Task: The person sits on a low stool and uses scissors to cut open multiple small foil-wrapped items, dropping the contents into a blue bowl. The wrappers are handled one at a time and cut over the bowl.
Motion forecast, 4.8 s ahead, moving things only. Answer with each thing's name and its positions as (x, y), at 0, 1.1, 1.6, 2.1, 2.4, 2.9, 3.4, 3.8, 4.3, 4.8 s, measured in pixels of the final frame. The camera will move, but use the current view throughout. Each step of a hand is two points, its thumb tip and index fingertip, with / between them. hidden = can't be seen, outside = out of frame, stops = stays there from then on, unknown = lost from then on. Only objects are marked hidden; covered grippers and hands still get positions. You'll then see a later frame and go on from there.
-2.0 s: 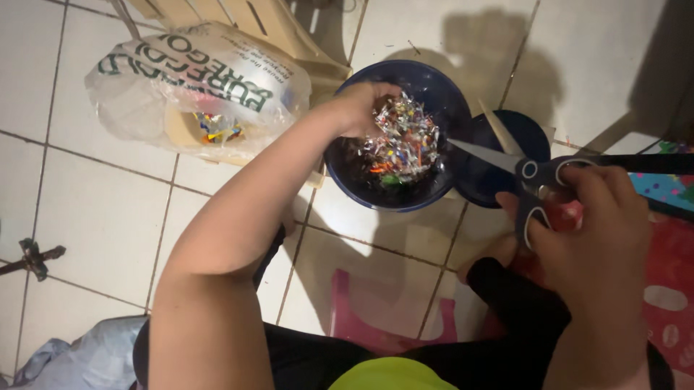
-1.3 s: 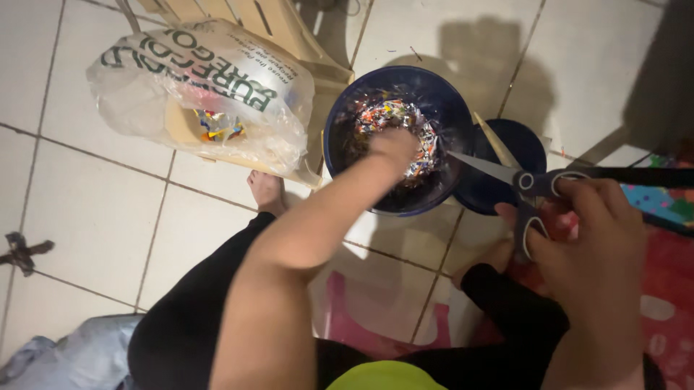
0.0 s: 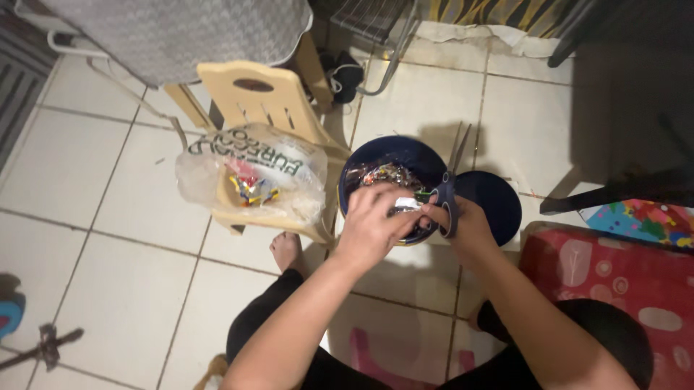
blue-handled scissors: (448, 182) (438, 212) (426, 237) (428, 233) (427, 230) (426, 233) (423, 231) (424, 231) (423, 234) (427, 238)
small green and silver wrapper: (410, 202) (390, 189) (388, 185) (398, 193) (402, 199) (393, 186) (397, 193) (402, 204) (403, 213) (395, 193)
left hand: (413, 224)/(418, 209) (390, 191)/(391, 187) (385, 185)/(376, 175) (396, 191)/(385, 175) (403, 202)/(392, 183) (388, 185)/(377, 172) (393, 193)/(385, 176) (398, 200)/(381, 183) (398, 209)/(381, 186) (389, 190)/(375, 177)
right hand: (427, 208)/(426, 204) (431, 234)/(428, 239) (424, 266)/(431, 269) (425, 257)/(432, 266) (424, 252)/(433, 264) (423, 251)/(429, 263) (422, 251)/(431, 264) (422, 254)/(429, 263) (422, 257)/(432, 267) (420, 251)/(426, 265)

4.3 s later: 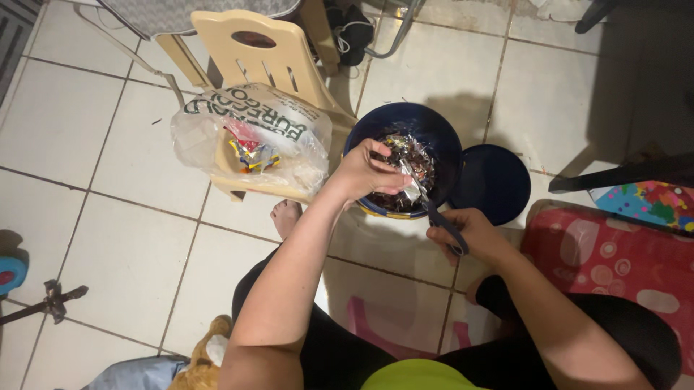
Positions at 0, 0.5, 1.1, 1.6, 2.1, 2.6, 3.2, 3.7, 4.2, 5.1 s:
small green and silver wrapper: (410, 184) (402, 163) (407, 159) (406, 163) (411, 172) (411, 175) (403, 159) (404, 160) (407, 159) (400, 152)
left hand: (406, 179)/(388, 154) (397, 159)/(383, 145) (396, 159)/(383, 138) (398, 161)/(381, 136) (400, 166)/(383, 143) (400, 170)/(383, 147) (396, 157)/(377, 137) (401, 159)/(381, 138) (401, 160)/(382, 139) (390, 152)/(376, 133)
right hand: (427, 231)/(437, 242) (425, 224)/(430, 239) (427, 221)/(436, 235) (426, 222)/(433, 236) (425, 223)/(432, 236) (429, 221)/(436, 234) (424, 218)/(433, 235) stops

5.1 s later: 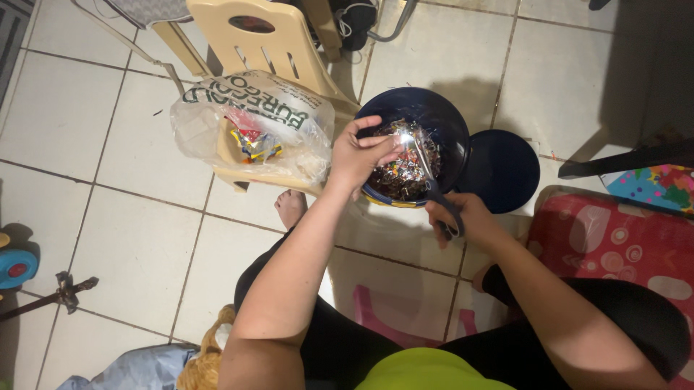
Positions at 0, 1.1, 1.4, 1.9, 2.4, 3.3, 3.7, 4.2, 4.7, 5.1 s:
blue-handled scissors: (435, 188) (429, 189) (435, 186) (427, 191) (426, 186) (422, 191) (422, 187) (420, 192) (420, 188) (434, 179)
small green and silver wrapper: (403, 140) (411, 159) (405, 148) (405, 149) (403, 153) (400, 152) (400, 156) (398, 152) (397, 155) hidden
left hand: (393, 139)/(378, 120) (404, 155)/(389, 130) (397, 149)/(382, 125) (395, 147)/(374, 121) (398, 151)/(376, 124) (395, 151)/(369, 120) (396, 154)/(370, 122) (391, 152)/(366, 121) (397, 153)/(370, 121) (389, 142)/(376, 114)
right hand: (427, 205)/(434, 223) (422, 210)/(431, 221) (428, 207)/(439, 222) (421, 211)/(429, 225) (420, 209)/(433, 224) (415, 211)/(425, 223) (416, 208)/(430, 225) (411, 212)/(420, 222) (410, 210)/(424, 220) (424, 201)/(438, 214)

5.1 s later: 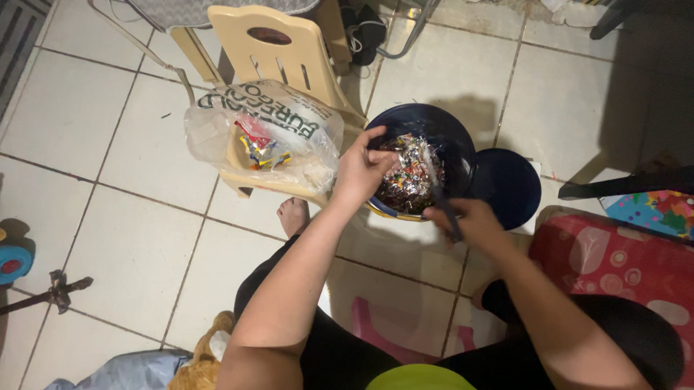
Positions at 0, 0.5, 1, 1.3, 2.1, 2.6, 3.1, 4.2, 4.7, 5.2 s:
blue-handled scissors: (438, 193) (460, 182) (474, 171) (478, 171) (478, 165) (480, 159) (464, 172) (411, 188) (411, 188) (432, 222)
red and silver foil wrapper: (254, 132) (254, 132) (254, 132) (254, 132) (254, 132) (254, 132) (254, 132) (253, 134) (283, 166) (366, 170)
pile of shredded foil wrappers: (410, 172) (415, 165) (415, 170) (416, 157) (421, 168) (418, 174) stops
left hand: (395, 155)/(383, 127) (386, 155)/(390, 155) (394, 177)/(401, 158) (381, 141)/(401, 129) (417, 163)/(417, 150) (391, 145)/(395, 142) (387, 173)/(382, 171) (272, 163)/(270, 155) (269, 178)/(263, 171) (354, 161)/(351, 140)
right hand: (428, 213)/(441, 227) (449, 205)/(479, 209) (462, 194)/(493, 203) (472, 194)/(497, 199) (465, 189)/(495, 195) (476, 190)/(505, 181) (464, 203)/(491, 182) (416, 215)/(430, 183) (406, 209)/(423, 184) (425, 244)/(427, 240)

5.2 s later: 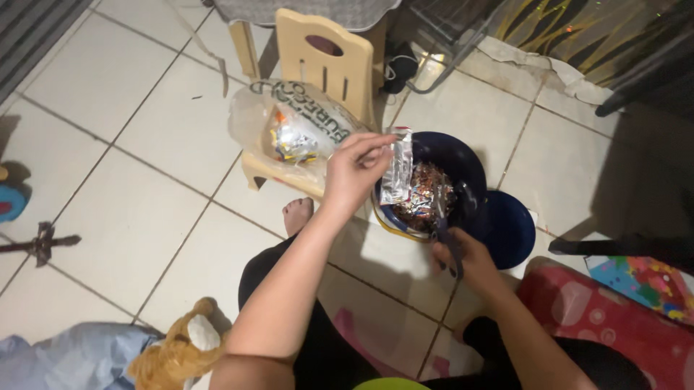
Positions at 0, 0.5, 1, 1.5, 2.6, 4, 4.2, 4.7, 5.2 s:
blue-handled scissors: (442, 227) (433, 222) (438, 219) (445, 214) (443, 214) (448, 215) (439, 221) (439, 228) (453, 219)
red and silver foil wrapper: (397, 165) (417, 147) (418, 151) (424, 154) (420, 157) (427, 163) (406, 143) (418, 169) (417, 175)
left hand: (390, 153)/(392, 133) (417, 162)/(417, 140) (417, 169)/(419, 143) (422, 175)/(423, 145) (421, 181)/(418, 149) (422, 188)/(426, 154) (409, 173)/(409, 135) (415, 188)/(423, 158) (413, 192)/(423, 166)
right hand: (433, 245)/(433, 244) (424, 247)/(426, 246) (430, 241)/(435, 240) (442, 236)/(438, 238) (439, 235)/(438, 242) (442, 230)/(441, 240) (436, 241)/(433, 247) (442, 247)/(437, 258) (459, 241)/(448, 254)

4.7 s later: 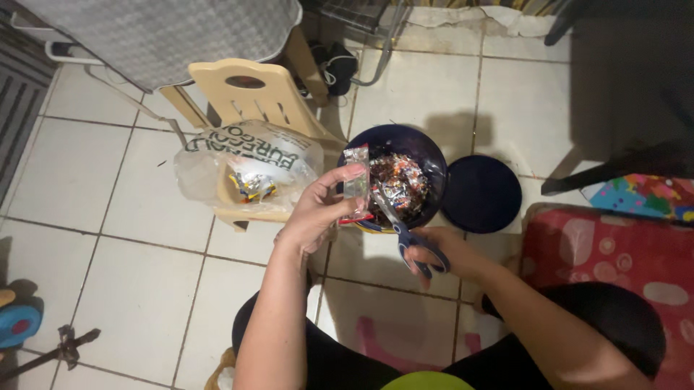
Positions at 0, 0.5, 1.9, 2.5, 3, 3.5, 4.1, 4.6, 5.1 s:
blue-handled scissors: (402, 230) (411, 217) (413, 211) (401, 224) (404, 210) (406, 205) (410, 204) (413, 212) (412, 216)
red and silver foil wrapper: (356, 184) (358, 189) (365, 192) (358, 178) (383, 187) (382, 189) (385, 195) (367, 185) (374, 199)
left hand: (361, 202)/(360, 169) (361, 207)/(365, 176) (365, 209)/(373, 179) (363, 197)/(357, 163) (390, 210)/(385, 177) (389, 212)/(386, 178) (391, 211)/(387, 187) (365, 196)/(370, 180) (372, 213)/(378, 199)
right hand: (409, 249)/(411, 259) (421, 239)/(419, 252) (421, 227)/(421, 243) (411, 240)/(408, 257) (403, 223)/(406, 237) (405, 219)/(411, 236) (409, 214)/(414, 234) (409, 224)/(414, 240) (410, 234)/(412, 239)

